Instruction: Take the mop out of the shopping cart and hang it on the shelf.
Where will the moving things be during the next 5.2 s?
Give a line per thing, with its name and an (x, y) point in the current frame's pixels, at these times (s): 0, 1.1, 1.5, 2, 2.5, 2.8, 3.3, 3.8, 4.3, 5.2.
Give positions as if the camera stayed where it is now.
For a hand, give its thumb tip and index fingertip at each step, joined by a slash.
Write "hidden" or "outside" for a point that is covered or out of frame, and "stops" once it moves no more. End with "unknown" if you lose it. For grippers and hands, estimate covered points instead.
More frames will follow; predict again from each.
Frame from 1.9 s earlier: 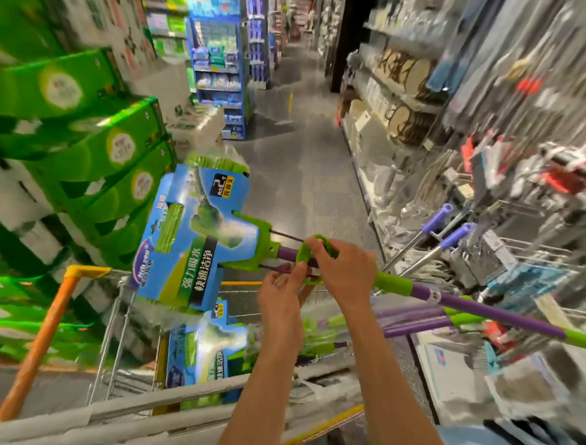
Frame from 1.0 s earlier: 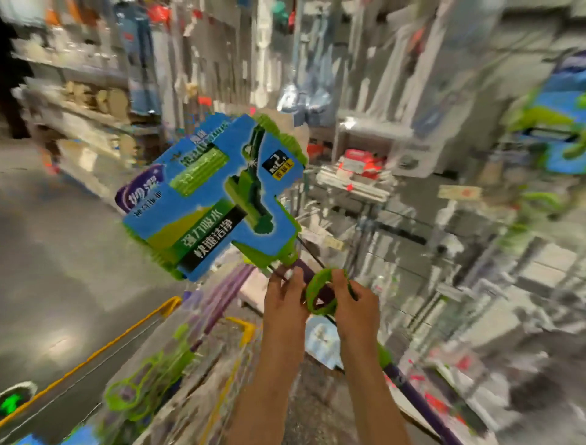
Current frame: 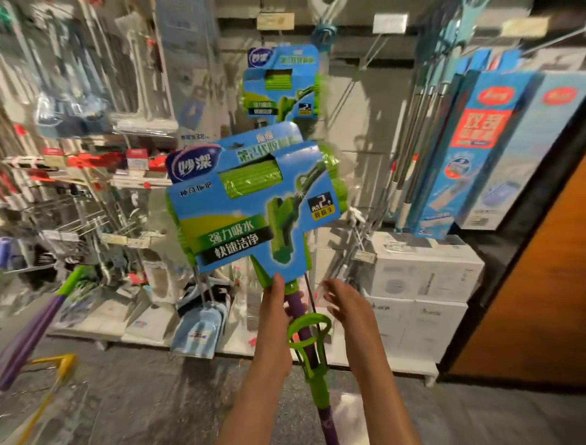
green and purple sponge mop with blue card, bare handle: (270, 220) (335, 152) (337, 135) (362, 124) (386, 102) (385, 98) (379, 93) (376, 98) (372, 101) (368, 104)
left hand: (281, 277)/(291, 276) (324, 183)/(323, 190) (322, 145)/(318, 161) (350, 137)/(343, 144) (380, 112)/(371, 123) (381, 105)/(370, 119) (373, 104)/(365, 112) (368, 106)/(364, 112) (363, 111)/(358, 115) (361, 113)/(358, 116)
right hand: (331, 279)/(320, 281) (345, 174)/(347, 172) (343, 161)/(342, 162) (375, 135)/(367, 147) (398, 115)/(391, 127) (397, 108)/(387, 122) (391, 105)/(383, 114) (386, 108)/(379, 121) (380, 111)/(375, 116) (378, 113)/(375, 115)

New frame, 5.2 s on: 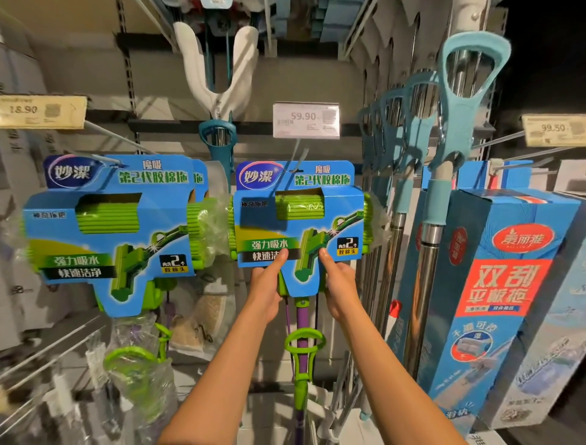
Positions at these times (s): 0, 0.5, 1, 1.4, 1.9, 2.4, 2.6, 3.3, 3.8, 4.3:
left hand: (289, 253)/(287, 254) (288, 254)/(280, 257) (285, 246)/(275, 253) (284, 250)/(275, 259) (279, 272)/(282, 268) (229, 405)/(222, 354) outside/(178, 403) unknown
right hand: (318, 252)/(313, 255) (318, 253)/(313, 253) (314, 249)/(311, 251) (313, 254)/(307, 255) (313, 275)/(306, 271) (272, 391)/(279, 363) outside/(270, 409) unknown

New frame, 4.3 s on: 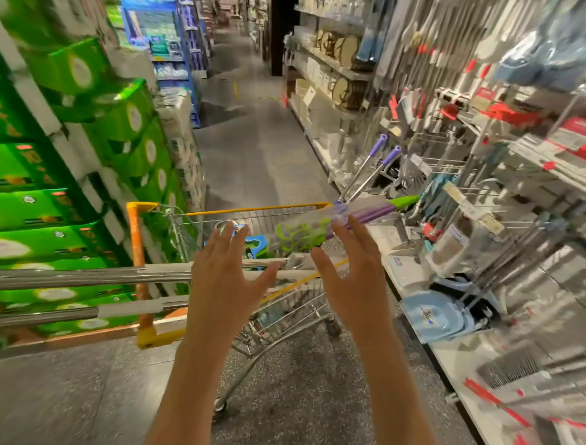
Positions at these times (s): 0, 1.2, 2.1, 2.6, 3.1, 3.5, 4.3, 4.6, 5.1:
green and purple sponge mop with blue card, plastic-wrapped handle: (255, 244) (255, 244) (247, 247) (244, 242) (243, 222) (233, 191) (248, 98) (281, 68) (349, 43)
left hand: (277, 262)/(245, 225) (278, 208)/(270, 222) (264, 237)/(275, 240) (268, 234)/(276, 236) (265, 214)/(274, 213) (263, 196)/(271, 195) (282, 115)/(287, 116) (311, 98)/(316, 101) (371, 88)/(377, 94)
right hand: (312, 246)/(329, 221) (294, 199)/(294, 194) (270, 229)/(275, 236) (274, 228)/(275, 232) (269, 205)/(272, 209) (270, 182)/(272, 182) (290, 99)/(292, 111) (322, 84)/(328, 93) (383, 82)/(384, 95)

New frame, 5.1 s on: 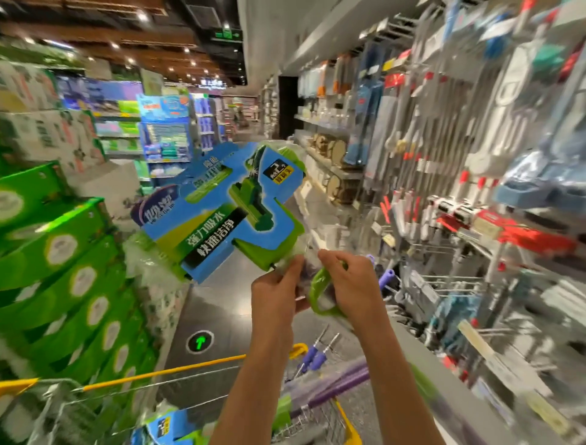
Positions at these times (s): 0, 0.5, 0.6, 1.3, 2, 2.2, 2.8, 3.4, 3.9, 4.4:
green and purple sponge mop with blue card, plastic-wrapped handle: (240, 213) (307, 240) (352, 261) hidden hidden hidden hidden hidden hidden hidden
left hand: (300, 258)/(309, 265) (379, 326)/(391, 338) (424, 362)/(434, 375) unknown
right hand: (318, 248)/(318, 270) (419, 326)/(404, 355) (473, 372)/(450, 407) unknown

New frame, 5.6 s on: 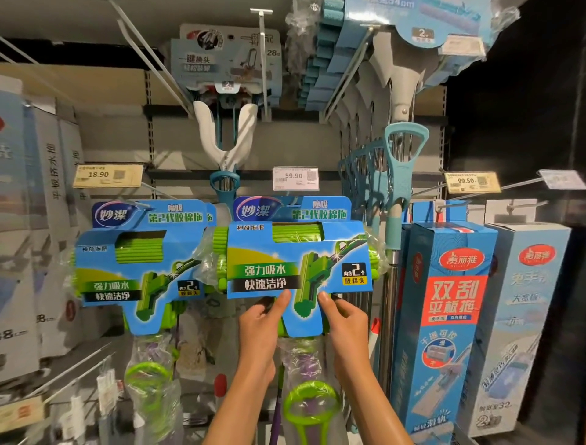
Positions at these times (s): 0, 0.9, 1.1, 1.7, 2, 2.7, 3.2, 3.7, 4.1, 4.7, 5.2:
left hand: (289, 294)/(289, 311) (291, 278)/(289, 290) (291, 280)/(291, 286) (291, 286)/(293, 289) (273, 280)/(280, 289) (262, 280)/(261, 290) (252, 276)/(262, 283) (251, 276)/(261, 285) (269, 288)/(277, 300) (299, 394)/(263, 345) outside
right hand: (319, 295)/(316, 313) (312, 281)/(307, 292) (313, 284)/(307, 293) (314, 287)/(308, 296) (313, 293)/(308, 304) (303, 296)/(305, 294) (310, 285)/(314, 283) (307, 287)/(310, 283) (311, 296)/(319, 292) (320, 372)/(330, 339) outside

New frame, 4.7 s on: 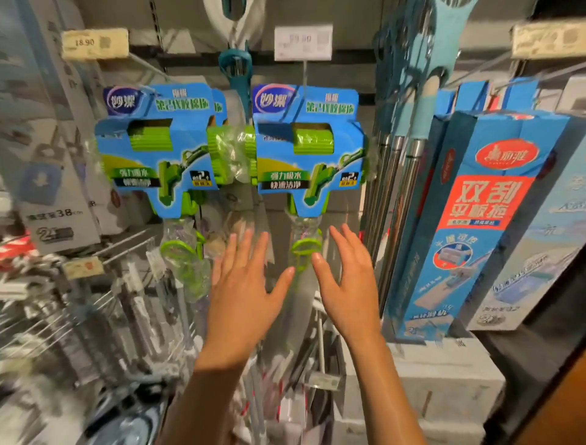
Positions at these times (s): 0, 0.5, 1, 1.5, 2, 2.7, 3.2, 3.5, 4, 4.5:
left hand: (291, 264)/(263, 224) (137, 422)/(87, 377) unknown
right hand: (314, 250)/(330, 224) (177, 400)/(210, 327) unknown

